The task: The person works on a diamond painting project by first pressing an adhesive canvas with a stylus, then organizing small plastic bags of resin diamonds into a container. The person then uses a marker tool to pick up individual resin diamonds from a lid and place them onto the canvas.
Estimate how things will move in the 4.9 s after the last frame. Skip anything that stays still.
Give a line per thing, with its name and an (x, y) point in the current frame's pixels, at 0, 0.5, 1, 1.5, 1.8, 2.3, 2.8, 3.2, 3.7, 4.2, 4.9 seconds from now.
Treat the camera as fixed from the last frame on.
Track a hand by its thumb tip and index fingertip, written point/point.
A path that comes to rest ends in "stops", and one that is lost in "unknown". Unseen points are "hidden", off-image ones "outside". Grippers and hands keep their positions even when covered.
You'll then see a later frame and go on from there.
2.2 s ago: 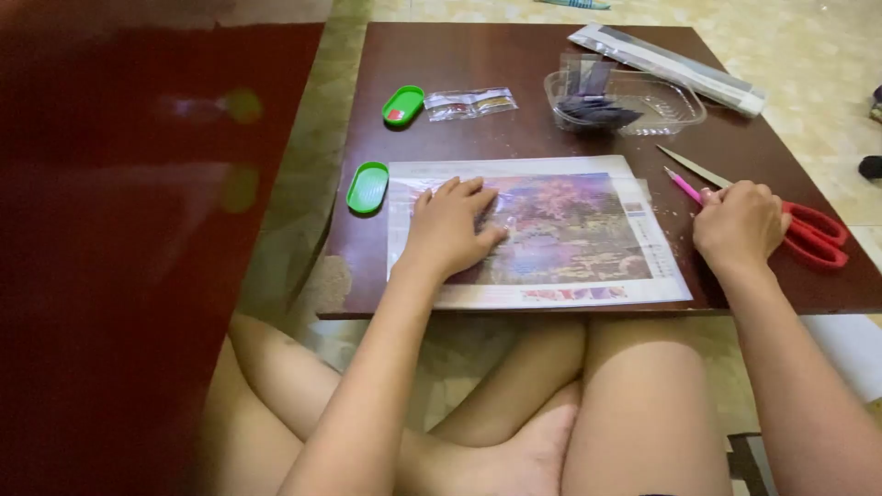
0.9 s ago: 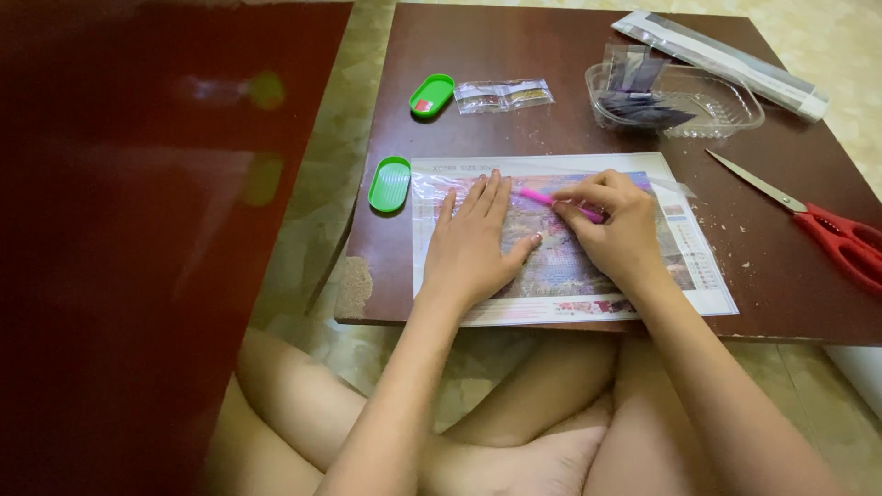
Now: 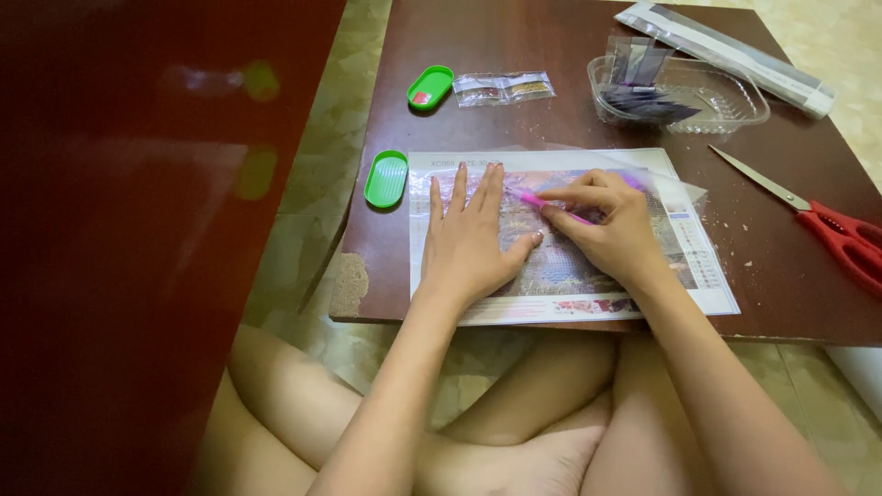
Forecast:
pink stylus pen: (554, 208) (553, 204) (556, 204) (553, 213) (562, 204) (560, 209) (563, 206) (559, 211) (570, 199) (569, 206) (561, 214)
right hand: (543, 216)/(543, 196) (548, 205)/(549, 191) (549, 208)/(545, 187) (545, 216)/(547, 200) (553, 207)/(556, 196) (558, 209)/(559, 196) (559, 207)/(560, 194) (553, 215)/(556, 199) (562, 200)/(567, 188) (565, 207)/(569, 196) (545, 216)/(549, 203)

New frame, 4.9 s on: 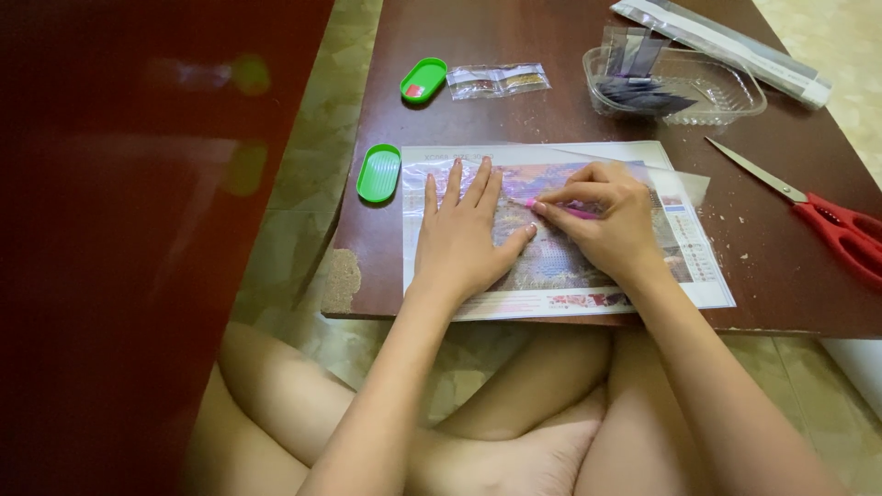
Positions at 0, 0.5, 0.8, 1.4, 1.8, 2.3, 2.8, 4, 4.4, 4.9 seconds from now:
pink stylus pen: (555, 208) (557, 203) (555, 206) (554, 205) (559, 200) (563, 198) (548, 208) (573, 194) stops
right hand: (540, 210)/(543, 197) (539, 200)/(540, 185) (542, 209)/(545, 194) (544, 205)/(546, 191) (548, 201)/(553, 188) (552, 198)/(559, 190) (530, 210)/(530, 196) (561, 193)/(567, 184) (559, 197)/(569, 192) (559, 193)/(571, 194)

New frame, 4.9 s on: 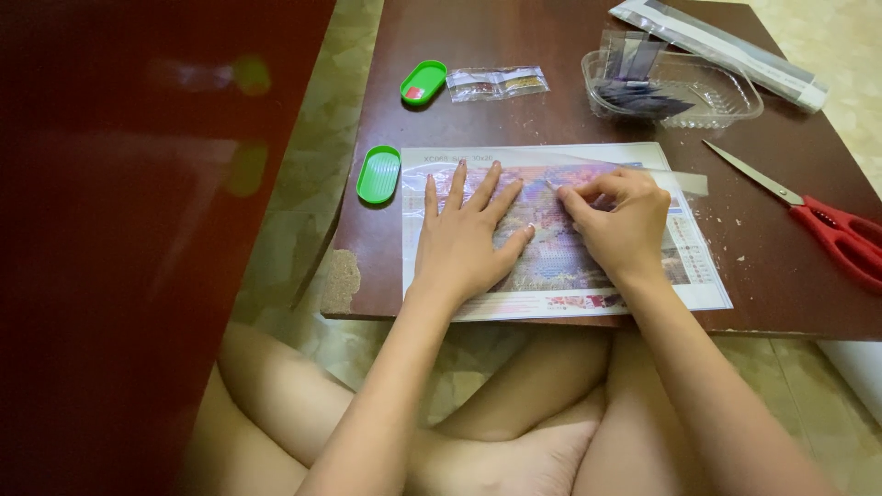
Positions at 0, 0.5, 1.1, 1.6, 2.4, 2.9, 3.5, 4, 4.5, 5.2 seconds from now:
pink stylus pen: (572, 197) (562, 203) (567, 203) (567, 197) (569, 199) (568, 195) (548, 211) (542, 217) (568, 195) (554, 209)
right hand: (561, 195)/(573, 196) (548, 199)/(560, 196) (559, 199)/(569, 200) (557, 197)/(565, 196) (560, 195)/(572, 198) (560, 193)/(571, 195) (538, 208)/(554, 209) (530, 214)/(547, 212) (560, 193)/(572, 193) (547, 207)/(562, 206)

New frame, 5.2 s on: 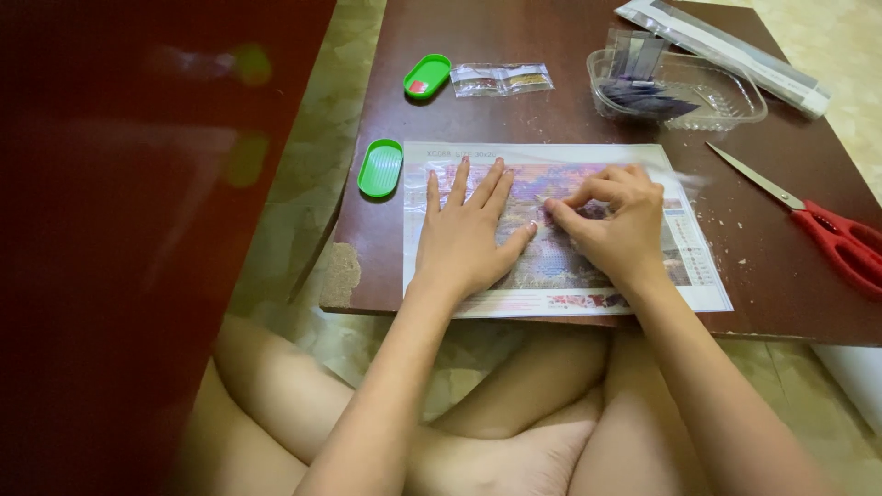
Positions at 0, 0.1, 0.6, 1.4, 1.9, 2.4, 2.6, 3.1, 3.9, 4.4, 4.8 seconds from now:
pink stylus pen: (558, 208) (562, 201) (568, 195) (552, 169) (556, 207) (543, 189) (540, 200) (631, 176) (543, 179) (570, 180) (642, 177)
right hand: (551, 206)/(567, 205) (555, 201)/(573, 202) (561, 194)/(573, 195) (542, 167)/(548, 161) (549, 207)/(554, 198) (537, 190)/(546, 186) (534, 197)/(543, 198) (628, 170)/(640, 179) (538, 178)/(552, 182) (562, 178)/(578, 182) (638, 173)/(652, 183)

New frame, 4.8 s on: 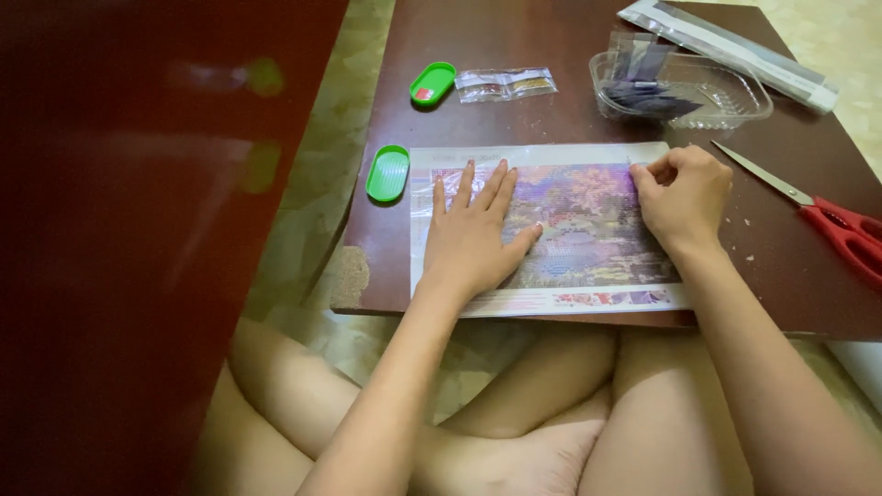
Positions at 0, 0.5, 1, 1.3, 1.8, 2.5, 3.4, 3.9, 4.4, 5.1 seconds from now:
pink stylus pen: (641, 175) (628, 190) (617, 192) (605, 195) (518, 209) (525, 222) (525, 226) (520, 208) (550, 187) (690, 173)
diamond painting canvas: (560, 227) (619, 234) stops
left hand: (534, 229)/(506, 172) (603, 238)/(567, 184) (541, 223)/(508, 166) (538, 232)/(503, 162) (537, 242)/(499, 163) (538, 245)/(499, 163) (537, 242)/(501, 160) (540, 243)/(502, 161) (544, 246)/(498, 145) (542, 254)/(514, 164)
right hand: (638, 171)/(651, 181) (624, 188)/(635, 192) (611, 192)/(623, 192) (599, 193)/(611, 192) (509, 208)/(513, 199) (517, 222)/(520, 211) (518, 224)/(523, 213) (510, 212)/(516, 201) (541, 187)/(556, 186) (685, 169)/(700, 180)

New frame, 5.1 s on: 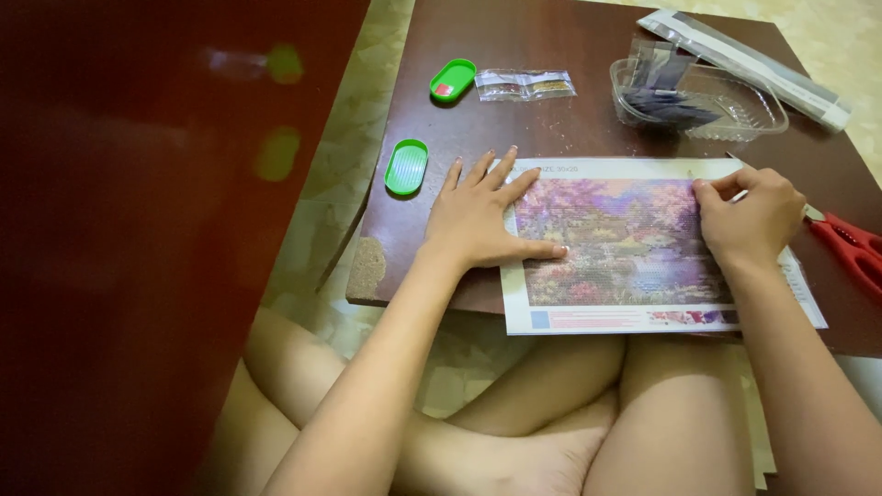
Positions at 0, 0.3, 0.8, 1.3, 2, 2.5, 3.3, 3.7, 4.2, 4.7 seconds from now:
pink stylus pen: (706, 189) (664, 189) (536, 209) (633, 192) (738, 204) (608, 210) (624, 197) (620, 198) (618, 203) (595, 228)
left hand: (561, 262)/(534, 171) (560, 261)/(533, 169) (554, 248)/(528, 169) (561, 263)/(522, 164) (562, 264)/(523, 165) (564, 254)/(528, 168) (565, 248)/(527, 167) (575, 222)/(582, 188) (615, 249)/(581, 185) (604, 251)/(582, 175)
right hand: (700, 184)/(715, 196) (658, 185)/(671, 197) (527, 209)/(543, 213) (627, 189)/(638, 195) (738, 199)/(756, 208) (601, 210)/(614, 212) (616, 195)/(630, 193) (613, 198)/(627, 194) (611, 204)/(620, 202) (592, 230)/(598, 221)

